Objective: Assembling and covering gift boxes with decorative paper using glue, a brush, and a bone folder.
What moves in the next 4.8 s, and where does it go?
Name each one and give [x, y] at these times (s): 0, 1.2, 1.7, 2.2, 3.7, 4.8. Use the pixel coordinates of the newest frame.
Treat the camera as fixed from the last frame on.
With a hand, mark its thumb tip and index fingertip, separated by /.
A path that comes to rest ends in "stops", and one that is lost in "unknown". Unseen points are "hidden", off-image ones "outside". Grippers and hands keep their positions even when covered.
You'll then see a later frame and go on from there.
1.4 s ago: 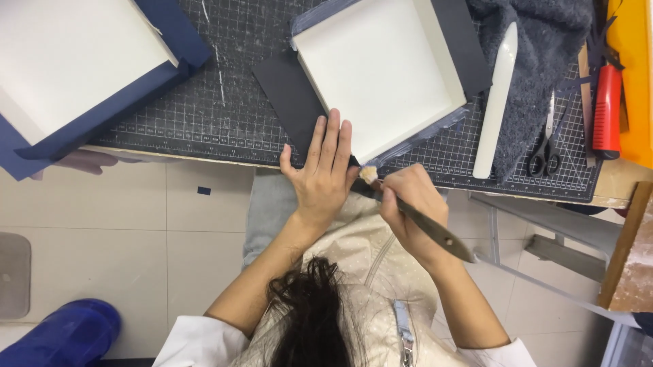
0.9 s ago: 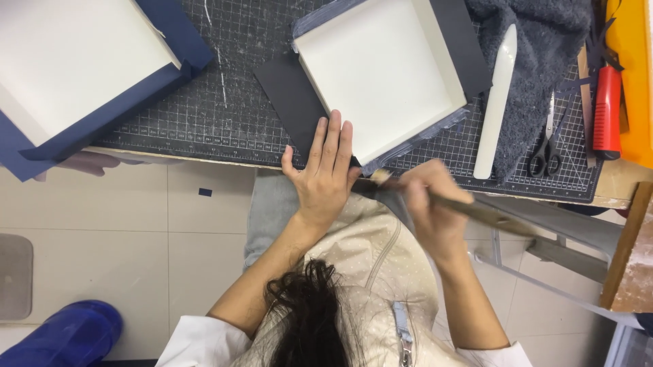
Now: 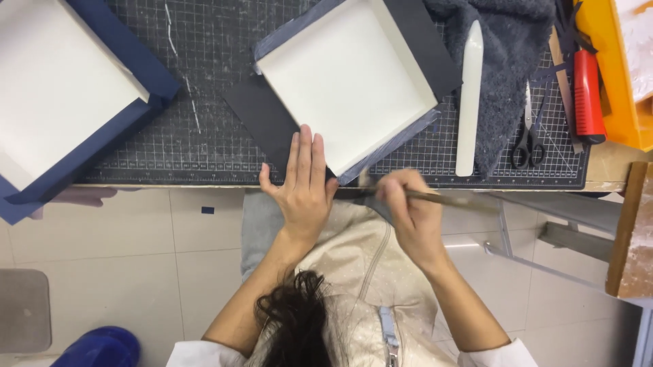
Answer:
black paper-covered box with white interior: [346, 87] [370, 81] [368, 80] [367, 80] [340, 85] [353, 85]
wooden-handled glue brush: [428, 197] [531, 136] [534, 130] [513, 138] [383, 136] [509, 91]
left hand: [340, 183]/[320, 138] [353, 177]/[321, 140] [351, 175]/[320, 140] [349, 179]/[320, 140] [330, 172]/[318, 139] [423, 77]/[461, 44]
right hand: [399, 173]/[389, 182] [495, 115]/[476, 122] [499, 114]/[478, 122] [476, 115]/[460, 123] [344, 148]/[347, 162] [473, 87]/[476, 85]

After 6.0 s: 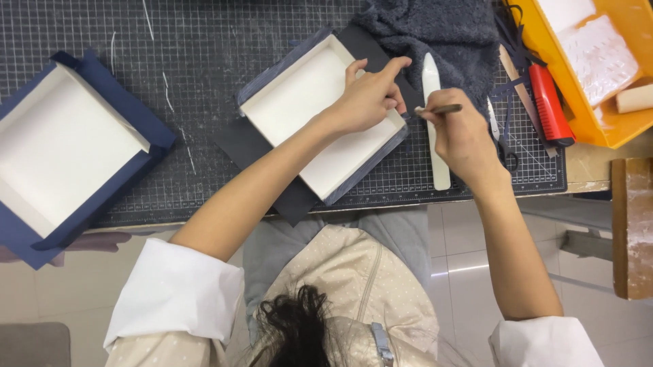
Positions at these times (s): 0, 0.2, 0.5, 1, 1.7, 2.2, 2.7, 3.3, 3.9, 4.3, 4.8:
black paper-covered box with white interior: [321, 114] [326, 111] [343, 121] [343, 121] [343, 121] [324, 119] [306, 118] [314, 119] [317, 117] [326, 116] [328, 116]
wooden-handled glue brush: [439, 109] [515, 101] [623, 112] [624, 83] [621, 112] stops
white bone folder: [434, 122] [434, 122] [434, 122] [434, 122] [434, 122] [434, 122] [434, 122] [434, 122] [435, 118] [403, 175] [334, 216]
left hand: [383, 101]/[412, 67] [381, 97]/[417, 69] [391, 102]/[424, 76] [402, 33]/outside [408, 34]/[418, 4] [273, 190]/[272, 182] [285, 193]/[277, 188] [285, 191]/[268, 197] [338, 191]/[310, 155] [357, 183]/[364, 138] [338, 97]/[368, 133]
right hand: [431, 110]/[432, 109] [484, 96]/[487, 98] [599, 88]/[605, 94] [629, 92]/[629, 62] [436, 105]/[440, 88] [398, 146]/[395, 140] [393, 144]/[394, 145] [388, 142]/[410, 154] [429, 120]/[449, 100] [410, 193]/[416, 161] [347, 232]/[338, 202]

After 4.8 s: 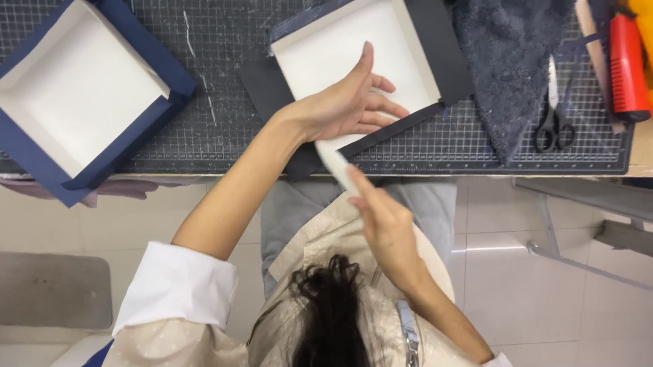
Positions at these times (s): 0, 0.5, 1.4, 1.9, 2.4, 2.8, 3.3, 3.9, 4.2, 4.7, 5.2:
black paper-covered box with white interior: [355, 71] [342, 71] [340, 79] [342, 81] [345, 81] [346, 78] [344, 81] [337, 80] [329, 75] [325, 82] [327, 85]
white bone folder: [352, 183] [466, 104] [466, 104] [466, 104] [466, 104] [466, 104] [466, 104] [466, 104] [466, 101] [401, 103] [360, 148]
left hand: [369, 46]/[399, 94] [391, 89]/[386, 98] [405, 70]/[460, 10] [390, 146]/[398, 142] [376, 146]/[379, 146] [338, 151]/[340, 151] [283, 164]/[287, 172] [306, 160]/[308, 165] [338, 172]/[328, 171] [363, 173]/[359, 120] [358, 167]/[359, 119]
right hand: [364, 201]/[358, 168] [523, 73]/[526, 56] [493, 116]/[476, 96] [407, 143]/[399, 139] [404, 137]/[396, 135] [360, 147]/[356, 148] [350, 149]/[348, 147] [354, 151]/[347, 138] [462, 132]/[481, 107] [402, 135]/[406, 96] [362, 170]/[371, 133]

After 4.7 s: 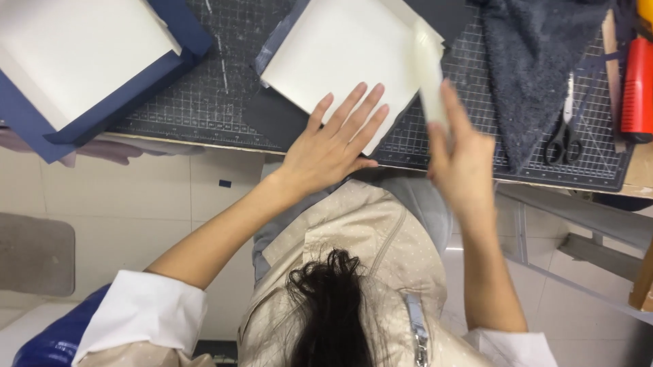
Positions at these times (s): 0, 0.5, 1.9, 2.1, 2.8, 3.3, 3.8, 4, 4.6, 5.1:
black paper-covered box with white interior: [352, 61] [354, 65] [355, 51] [355, 51] [359, 50] [386, 8] [401, 36] [400, 39] [398, 41] [399, 44]
white bone folder: [433, 94] [383, 135] [466, 37] [464, 47] [466, 62] [460, 71] [455, 118] [405, 164] [431, 135] [441, 123]
left hand: [380, 162]/[388, 105] [376, 156]/[388, 105] [384, 154]/[398, 110] [384, 155]/[399, 110] [286, 32]/[303, 24] outside outside outside outside outside
right hand: [430, 126]/[441, 86] [385, 158]/[399, 121] [475, 74]/[474, 37] [469, 85]/[467, 51] [421, 89]/[439, 92] [444, 83]/[425, 97] [429, 115]/[434, 85] [398, 141]/[393, 130] [395, 127]/[401, 107] [415, 107]/[418, 95]

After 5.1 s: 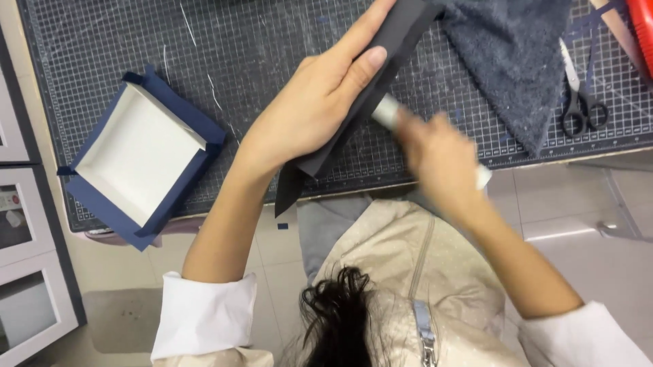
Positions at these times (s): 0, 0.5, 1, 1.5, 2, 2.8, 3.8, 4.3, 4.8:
black paper-covered box with white interior: [357, 94] [359, 92] [355, 97] [356, 94] [359, 91] [354, 86] [354, 94] [365, 83] [370, 75]
white bone folder: [426, 139] [426, 146] [435, 142] [433, 142] [441, 120] [444, 115] [433, 130] [411, 161] [417, 170]
left hand: [378, 53]/outside [379, 52]/outside [377, 54]/[385, 2] [378, 52]/outside [378, 47]/outside [370, 47]/outside [364, 47]/[367, 70] [375, 37]/[381, 49] [373, 33]/[385, 33]
right hand: [398, 132]/[399, 119] [396, 135]/[397, 117] [402, 136]/[402, 121] [399, 140]/[401, 124] [406, 111]/[411, 97] [413, 103]/[414, 88] [405, 124]/[405, 115] [383, 151]/[380, 147] [375, 160]/[380, 156]

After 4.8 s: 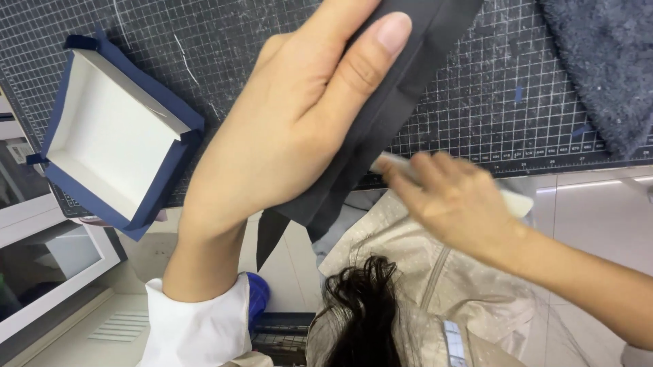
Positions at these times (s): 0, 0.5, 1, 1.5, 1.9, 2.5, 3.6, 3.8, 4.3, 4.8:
black paper-covered box with white interior: [383, 97] [390, 96] [382, 103] [387, 99] [388, 93] [379, 100] [357, 118] [359, 122] [366, 122] [367, 118]
white bone folder: [447, 180] [431, 205] [433, 206] [431, 200] [452, 177] [454, 162] [407, 211] [413, 216] [425, 194] [427, 188]
left hand: [391, 30]/[417, 8] [398, 25]/outside [395, 28]/outside [405, 18]/outside [405, 18]/outside [395, 27]/[416, 21] [384, 41]/[386, 63] [389, 46]/[375, 72] [394, 40]/[390, 66] [394, 41]/[394, 58]
right hand: [391, 162]/[398, 158] [367, 172]/[392, 186] [362, 179]/[395, 187] [403, 179]/[383, 170] [401, 170]/[399, 156] [389, 144]/[400, 150] [356, 187]/[387, 208] [355, 190]/[387, 209] [390, 179]/[381, 181] [383, 182]/[384, 161]

